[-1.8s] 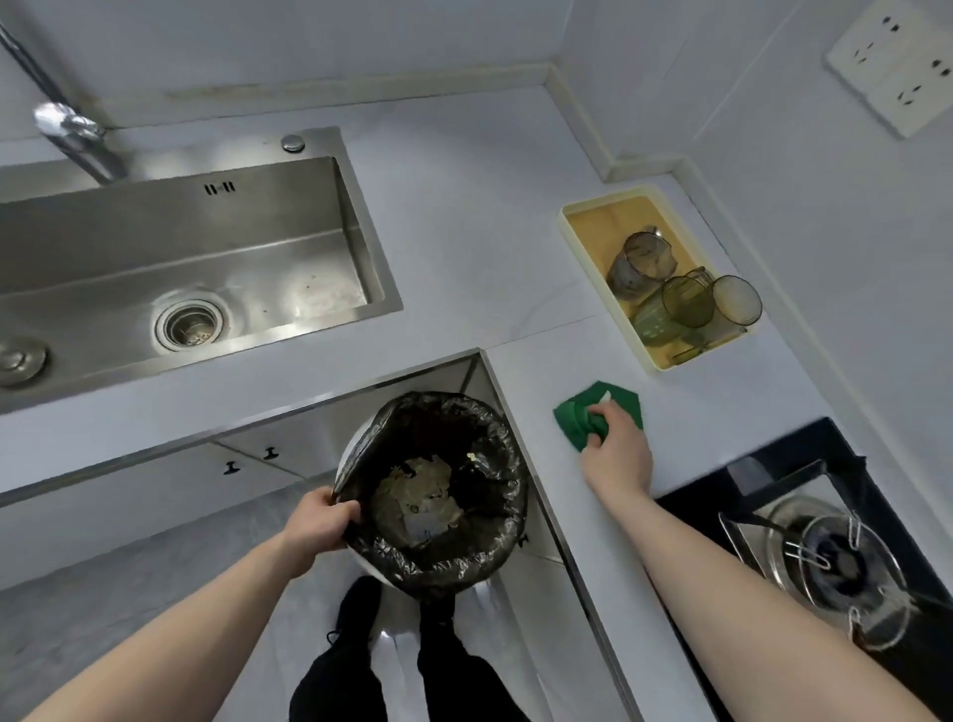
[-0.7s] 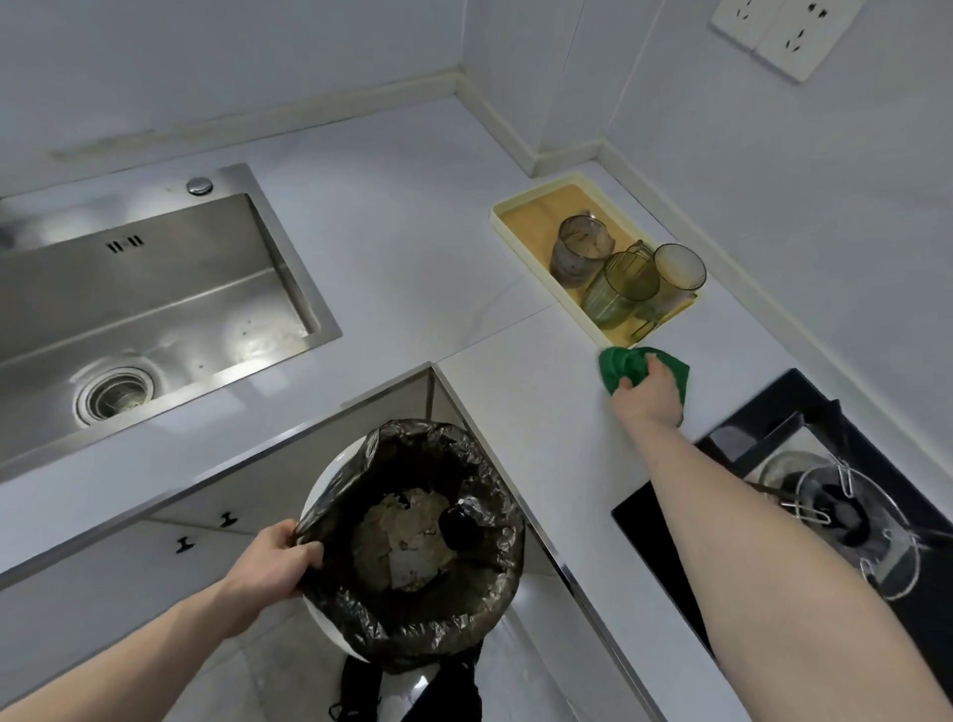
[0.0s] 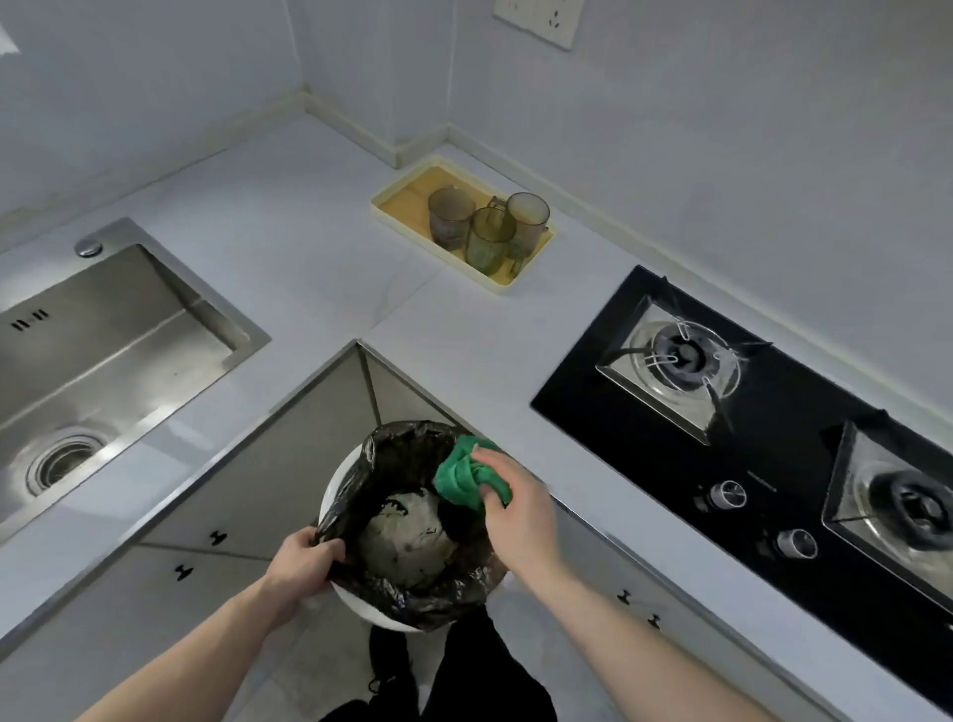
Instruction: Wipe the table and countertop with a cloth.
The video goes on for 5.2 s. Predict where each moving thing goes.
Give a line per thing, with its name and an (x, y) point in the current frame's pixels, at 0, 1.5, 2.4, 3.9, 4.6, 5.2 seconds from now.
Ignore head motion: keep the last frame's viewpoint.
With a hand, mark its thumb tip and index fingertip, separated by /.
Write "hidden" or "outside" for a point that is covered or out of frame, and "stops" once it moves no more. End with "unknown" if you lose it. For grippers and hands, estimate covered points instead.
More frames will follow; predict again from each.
green cleaning cloth: (469, 475) (831, 659) outside outside outside outside
white trash bin with black liner: (412, 527) (602, 678) outside outside outside outside
left hand: (341, 558)/(337, 554) outside/(521, 707) outside outside outside outside
right hand: (486, 489)/(471, 454) (842, 684)/(821, 644) outside/(892, 712) outside outside outside

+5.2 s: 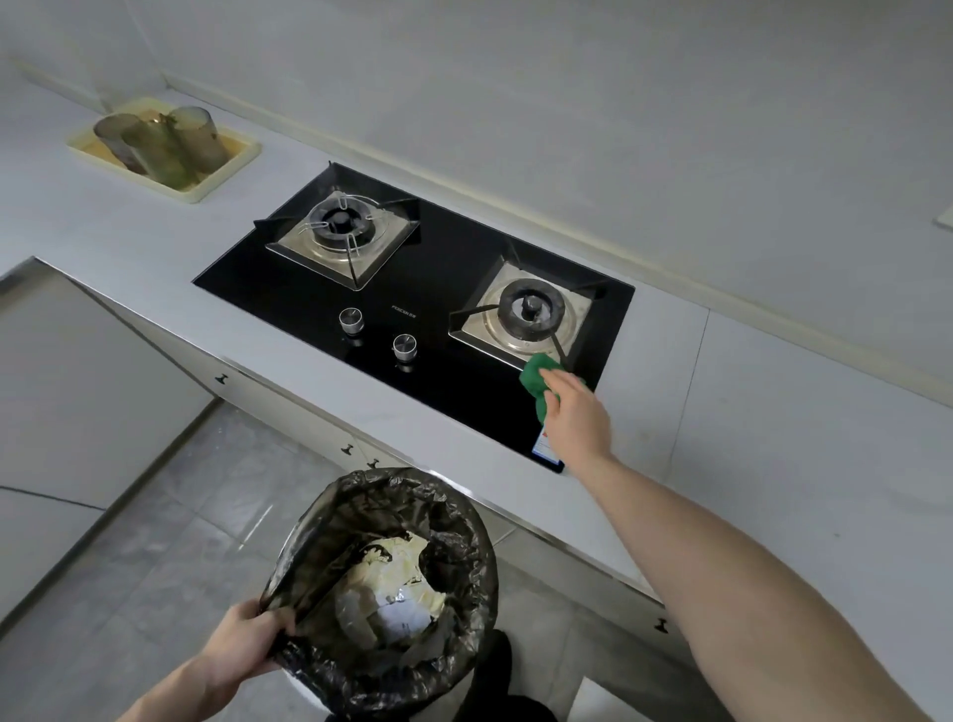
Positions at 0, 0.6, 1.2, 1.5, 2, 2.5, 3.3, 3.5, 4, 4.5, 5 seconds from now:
green cleaning cloth: (541, 383) (655, 457) (612, 511) (641, 493) (540, 527) (507, 631) (536, 639) (539, 639) (619, 549) (795, 534) (926, 538)
white trash bin with black liner: (383, 592) (415, 615) (455, 627) (465, 619) (434, 637) (445, 652) (472, 644) (484, 611) stops
left hand: (296, 636)/(298, 628) (317, 647)/(328, 638) (364, 630)/(370, 618) (371, 624)/(383, 608) (346, 629)/(361, 619) (384, 635)/(393, 627) (426, 634)/(420, 633) (444, 624)/(447, 605) (557, 480)/(563, 452) (575, 468)/(579, 425) (579, 465)/(585, 421)
right hand: (554, 396)/(544, 374) (658, 476)/(655, 451) (617, 533)/(601, 502) (650, 511)/(639, 479) (543, 550)/(542, 512) (508, 646)/(506, 614) (538, 650)/(538, 619) (541, 650)/(541, 616) (622, 554)/(626, 520) (792, 557)/(806, 533) (936, 559)/outside

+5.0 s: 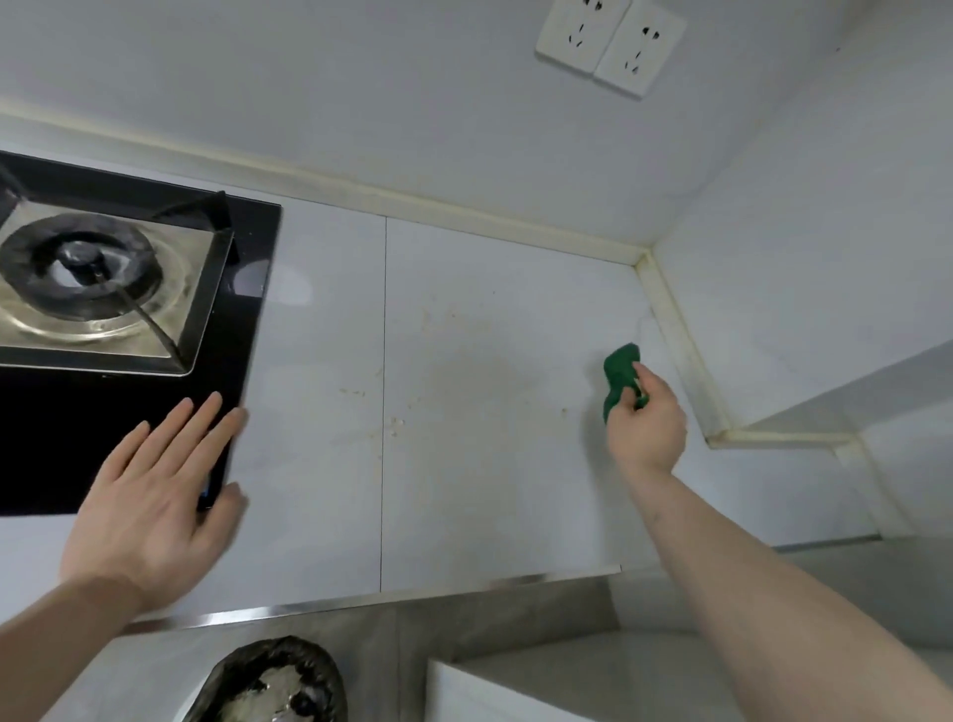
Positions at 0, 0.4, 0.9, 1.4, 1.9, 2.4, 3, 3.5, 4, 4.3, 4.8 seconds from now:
green cleaning cloth: (622, 378) (584, 416) (476, 384) (600, 365) (457, 334) (512, 295) (512, 254) (485, 258) (380, 344) (421, 249) (365, 360)
yellow food crumbs: (399, 409) (399, 409) (399, 409) (399, 409) (399, 409) (399, 409) (399, 409) (399, 409) (375, 389) (333, 495) (333, 495)
right hand: (633, 395)/(639, 366) (561, 428)/(572, 397) (487, 412)/(484, 377) (583, 368)/(594, 345) (470, 357)/(462, 324) (510, 299)/(506, 277) (525, 269)/(520, 244) (478, 265)/(473, 246) (400, 358)/(364, 343) (442, 255)/(425, 238) (374, 388)/(346, 370)

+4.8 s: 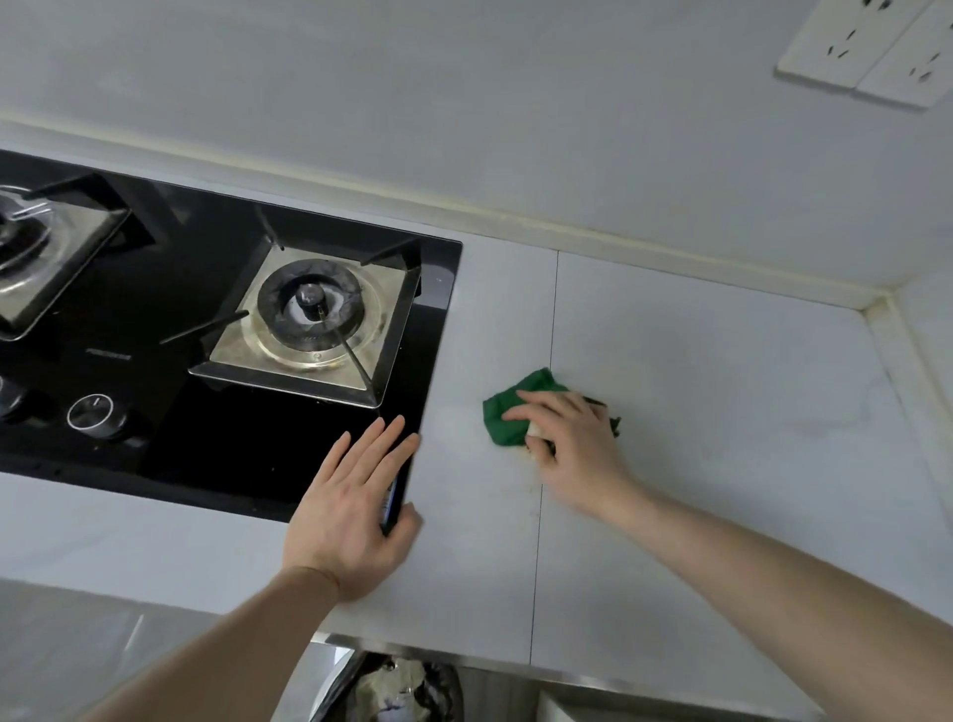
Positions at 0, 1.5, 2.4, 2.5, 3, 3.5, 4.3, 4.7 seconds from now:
green cleaning cloth: (530, 411) (665, 373) (559, 469) (659, 451) (713, 530) (567, 447) (484, 513) (482, 509)
white trash bin with black liner: (390, 691) (390, 691) (390, 691) (390, 691) (390, 691) (390, 691) (390, 691) outside
left hand: (412, 505)/(413, 432) (409, 505)/(413, 431) (414, 506)/(413, 435) (413, 507)/(413, 437) (410, 505)/(410, 436) (409, 508)/(408, 441) outside outside
right hand: (536, 441)/(510, 419) (679, 392)/(666, 361) (564, 512)/(566, 457) (658, 482)/(669, 442) (699, 555)/(714, 518) (567, 468)/(561, 432) (490, 532)/(480, 497) (493, 526)/(482, 488)

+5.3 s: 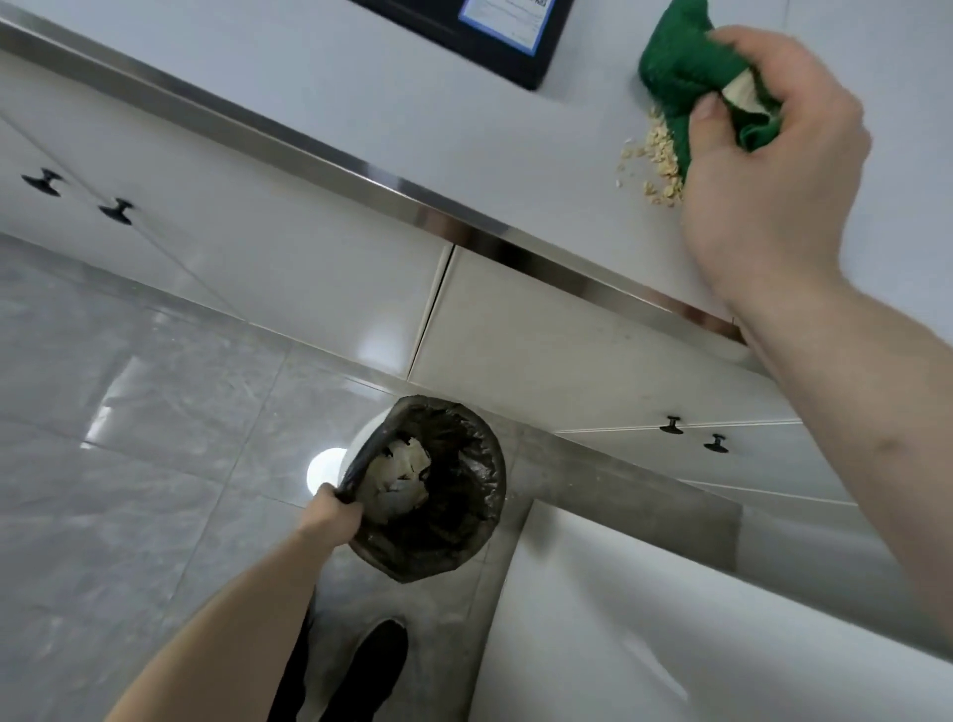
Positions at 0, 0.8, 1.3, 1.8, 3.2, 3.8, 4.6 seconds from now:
green cleaning cloth: (706, 79) (719, 66) (719, 76) (653, 199) (555, 197) (829, 75) outside
white trash bin with black liner: (421, 488) (449, 502) (466, 496) (475, 499) (474, 494) (468, 492) (477, 494)
yellow food crumbs: (658, 159) (658, 159) (658, 159) (610, 284) hidden hidden hidden
left hand: (360, 506)/(350, 513) (354, 533)/(341, 525) (356, 533)/(338, 525) (342, 529)/(319, 518) (298, 515)/(286, 493) (298, 519)/(288, 495) (320, 506)/(307, 489)
right hand: (716, 100)/(713, 32) (717, 103)/(715, 40) (720, 123)/(712, 50) (672, 263)/(636, 160) (591, 274)/(543, 171) (872, 107)/(850, 24) outside

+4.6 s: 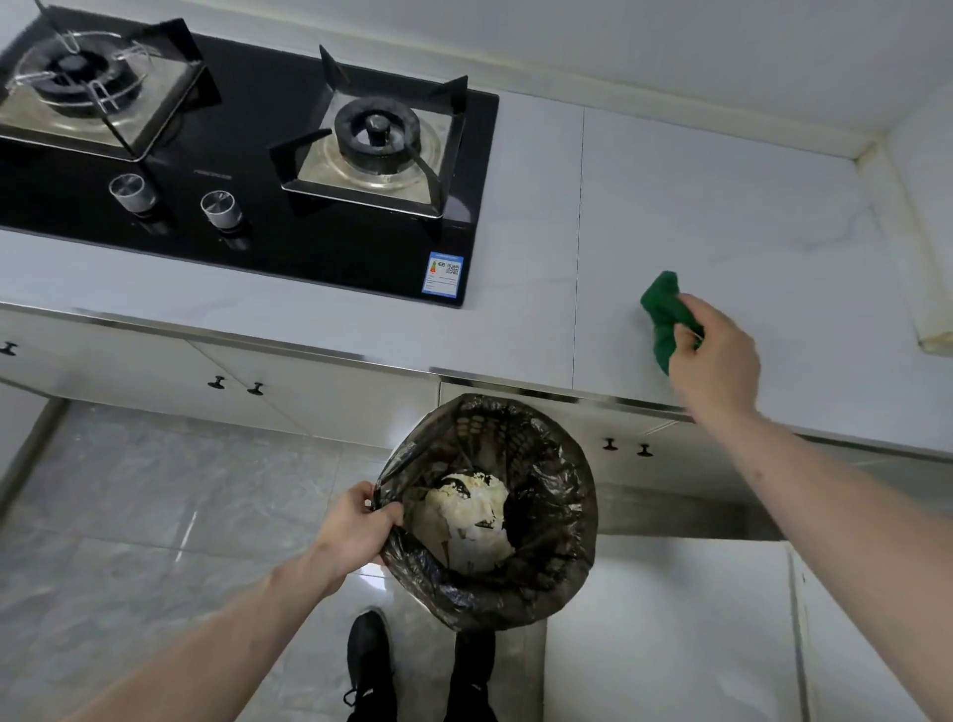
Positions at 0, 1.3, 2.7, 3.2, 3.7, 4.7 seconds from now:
green cleaning cloth: (669, 316) (606, 308) (508, 376) (453, 464) (222, 381) outside
white trash bin with black liner: (487, 512) (492, 513) (454, 508) (402, 537) (273, 537) outside
left hand: (400, 516)/(391, 511) (401, 512)/(396, 504) (360, 517)/(351, 509) (322, 563)/(314, 555) (175, 596)/(171, 595) outside
right hand: (691, 333)/(678, 301) (623, 323)/(607, 294) (520, 405)/(498, 373) (463, 469)/(452, 440) (238, 390)/(214, 352) outside

